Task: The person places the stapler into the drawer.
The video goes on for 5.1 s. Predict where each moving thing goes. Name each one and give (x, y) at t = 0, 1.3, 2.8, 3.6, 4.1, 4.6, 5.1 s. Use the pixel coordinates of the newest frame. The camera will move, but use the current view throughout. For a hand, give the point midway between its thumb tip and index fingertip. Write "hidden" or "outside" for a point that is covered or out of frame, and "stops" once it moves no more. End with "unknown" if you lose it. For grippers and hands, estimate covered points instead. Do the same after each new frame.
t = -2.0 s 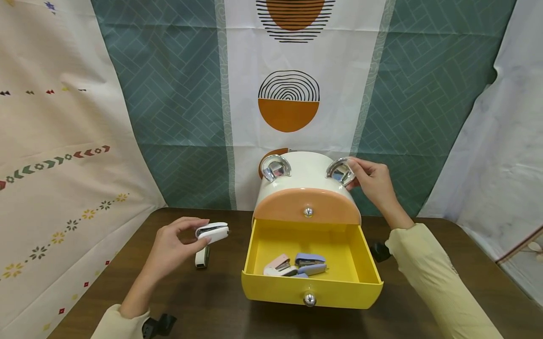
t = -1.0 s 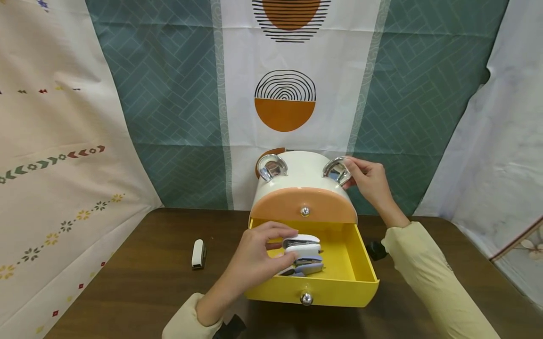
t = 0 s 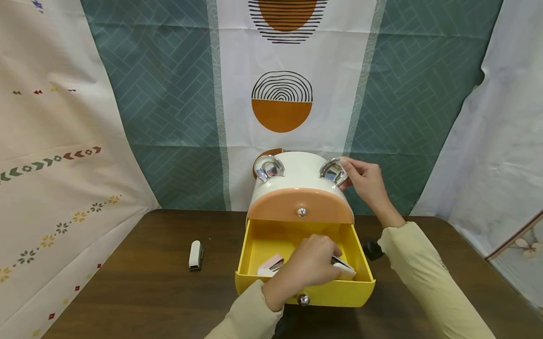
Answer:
cream and grey mini stapler: (196, 255) (196, 255) (196, 254) (195, 249) (198, 232) (218, 224) (264, 229)
left hand: (340, 273) (278, 239) (192, 251) (190, 250) (192, 233) (213, 227) (260, 230)

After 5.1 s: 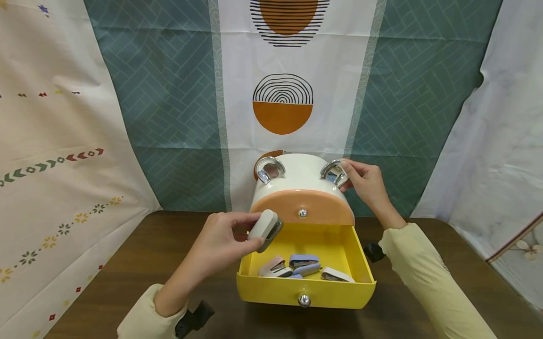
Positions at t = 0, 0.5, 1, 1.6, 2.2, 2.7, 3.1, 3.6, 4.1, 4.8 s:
cream and grey mini stapler: (266, 229) (320, 243) (344, 260) (343, 267) (341, 267) (335, 265) stops
left hand: (261, 231) (316, 246) (329, 267) (328, 273) (327, 267) (309, 251) (301, 275) (305, 309) (302, 312) (300, 310)

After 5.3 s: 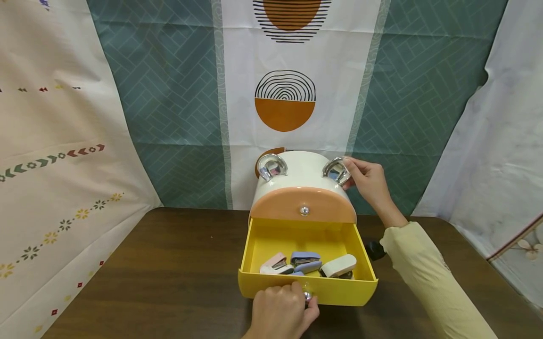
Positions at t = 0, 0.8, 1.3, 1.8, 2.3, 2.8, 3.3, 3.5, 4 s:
yellow drawer with silver knob: (306, 266) (306, 265) (305, 258) (305, 249) (305, 242) (303, 236) stops
left hand: (301, 304) (302, 301) (300, 287) (301, 271) (297, 259) (298, 247) (297, 242) stops

